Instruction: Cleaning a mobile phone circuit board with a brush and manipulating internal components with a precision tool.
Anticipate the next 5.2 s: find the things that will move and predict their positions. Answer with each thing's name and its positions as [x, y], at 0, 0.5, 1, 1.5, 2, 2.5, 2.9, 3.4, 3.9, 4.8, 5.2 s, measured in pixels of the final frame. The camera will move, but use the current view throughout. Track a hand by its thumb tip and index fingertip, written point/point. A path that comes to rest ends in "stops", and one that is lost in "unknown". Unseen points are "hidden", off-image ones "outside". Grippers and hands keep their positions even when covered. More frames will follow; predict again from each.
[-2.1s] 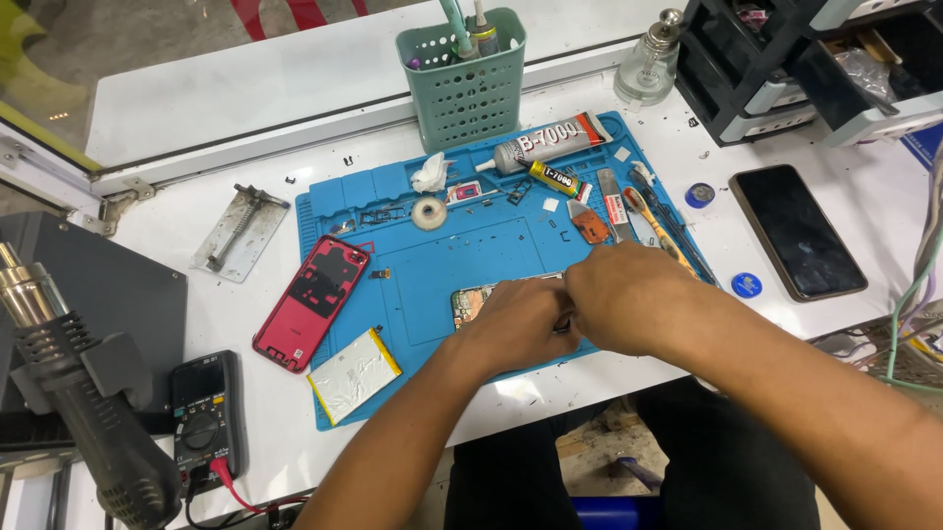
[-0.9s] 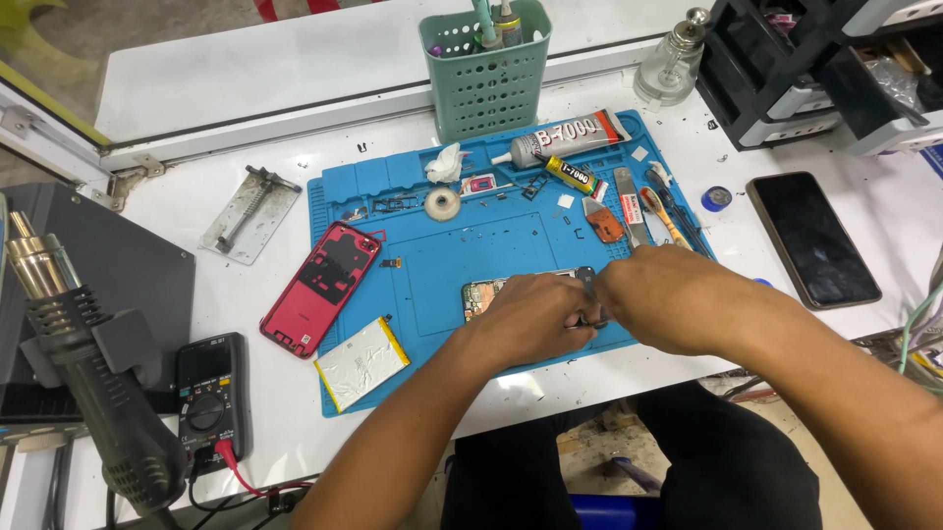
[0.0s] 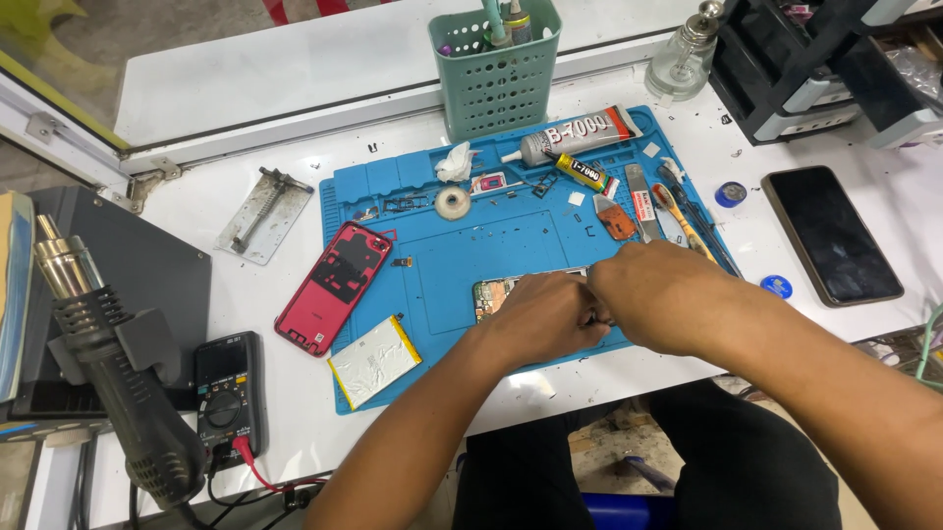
thin metal precision screwdriver: hidden hidden hidden hidden hidden hidden [620, 316] [613, 312] [633, 318] [661, 312] [656, 307]
left hand: [592, 329]/[580, 332] [595, 328]/[579, 338] [599, 324]/[567, 337] [600, 327]/[580, 332] [599, 333]/[595, 324] [590, 332]/[602, 327] [594, 328]/[603, 325] [591, 330]/[601, 323] [599, 340]/[605, 309] [596, 300]/[598, 304] [561, 251]/[570, 246]
right hand: [638, 303]/[636, 314] [641, 306]/[640, 316] [630, 311]/[623, 317] [636, 306]/[637, 315] [642, 310]/[641, 315] [646, 307]/[649, 312] [635, 314]/[629, 304] [641, 305]/[634, 300] [647, 310]/[660, 333] [662, 317]/[656, 299] [660, 311]/[650, 302]

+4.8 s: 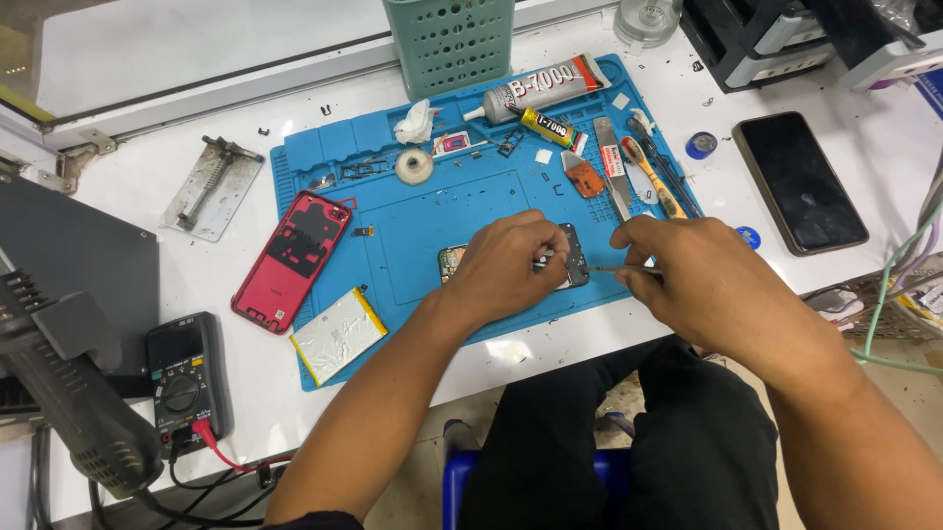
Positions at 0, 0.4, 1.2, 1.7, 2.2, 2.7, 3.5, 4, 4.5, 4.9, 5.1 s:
thin metal precision screwdriver: [625, 268] [620, 264] hidden hidden hidden hidden hidden hidden [592, 255] stops
left hand: [560, 259]/[562, 263] [523, 210]/[533, 205] [456, 183]/[463, 188] [444, 189]/[456, 193] [504, 194]/[512, 187] [564, 264]/[567, 255] [557, 262]/[558, 261] [557, 257]/[561, 254] [557, 258]/[556, 257] [556, 258]/[553, 262] [557, 256]/[541, 269]
right hand: [626, 274]/[620, 255] [624, 268]/[614, 259] [605, 234]/[610, 231] [608, 239]/[603, 233] [612, 240]/[613, 236] [605, 243]/[614, 237] [594, 234]/[606, 234] [600, 247]/[610, 237] [602, 244]/[591, 233] [610, 246]/[599, 238] [603, 254]/[591, 244]

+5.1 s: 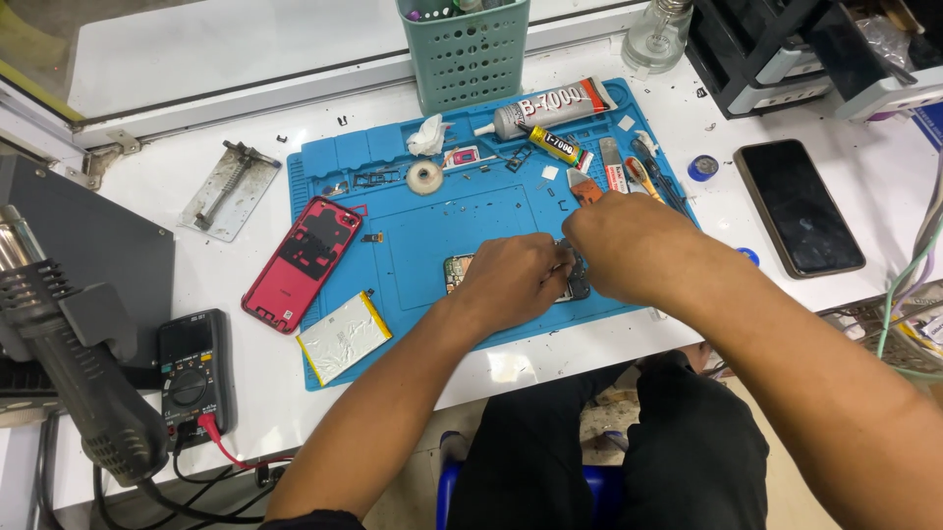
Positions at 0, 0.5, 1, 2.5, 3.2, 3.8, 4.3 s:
left hand: [561, 268]/[545, 279] [564, 266]/[544, 283] [561, 270]/[551, 280] [567, 273]/[575, 267] [566, 273]/[576, 268] [570, 273]/[581, 268] [554, 242]/[551, 244]
right hand: [605, 266]/[595, 257] [595, 261]/[590, 255] [610, 264]/[600, 257] [623, 254]/[624, 251] [617, 263]/[614, 262] [622, 256]/[615, 258] [632, 251]/[623, 277]

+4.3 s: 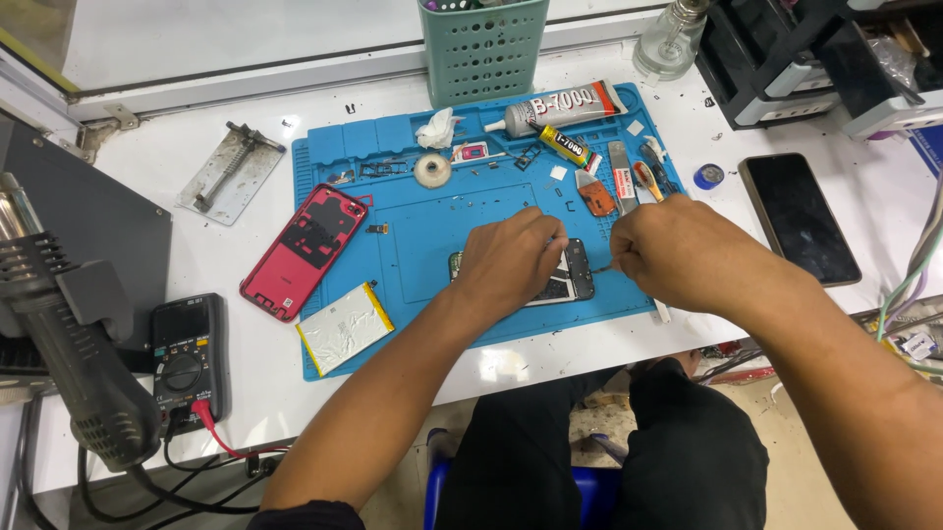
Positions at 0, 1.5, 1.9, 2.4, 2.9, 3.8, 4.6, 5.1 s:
left hand: [561, 242]/[557, 244] [462, 197]/[467, 200] [464, 191]/[473, 193] [572, 278]/[574, 254] [564, 270]/[572, 260] stops
right hand: [641, 254]/[630, 280] [620, 235]/[617, 232] [627, 234]/[621, 232] [614, 240]/[617, 233] [611, 236]/[614, 234] [609, 246]/[609, 244] [607, 256]/[601, 243] [624, 252]/[618, 246]

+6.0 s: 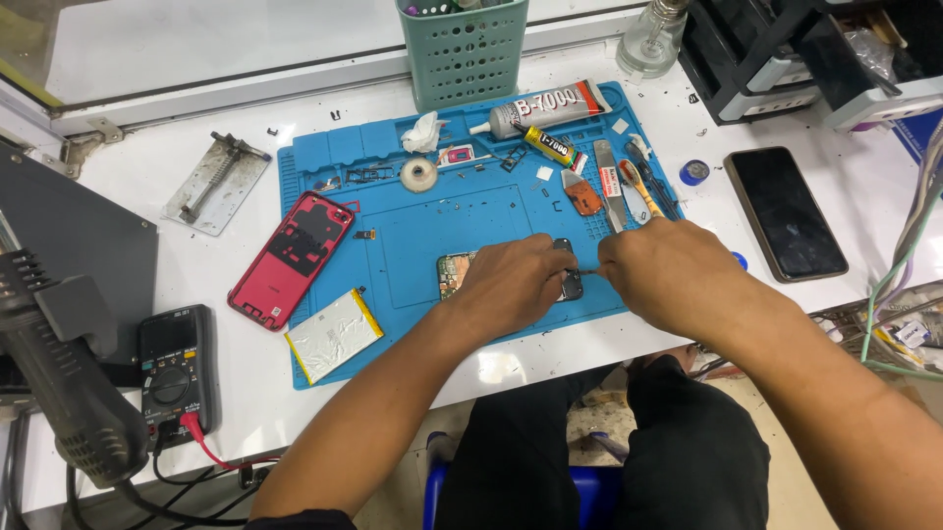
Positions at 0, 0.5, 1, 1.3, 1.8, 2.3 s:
thin metal precision screwdriver: [592, 271] [598, 273] [599, 274] [600, 272] [615, 277] [611, 294]
right hand: [622, 270]/[618, 264] [624, 278]/[613, 265] [625, 286]/[613, 269] [626, 285]/[614, 268] [627, 285]/[618, 284] [619, 310]/[614, 284]

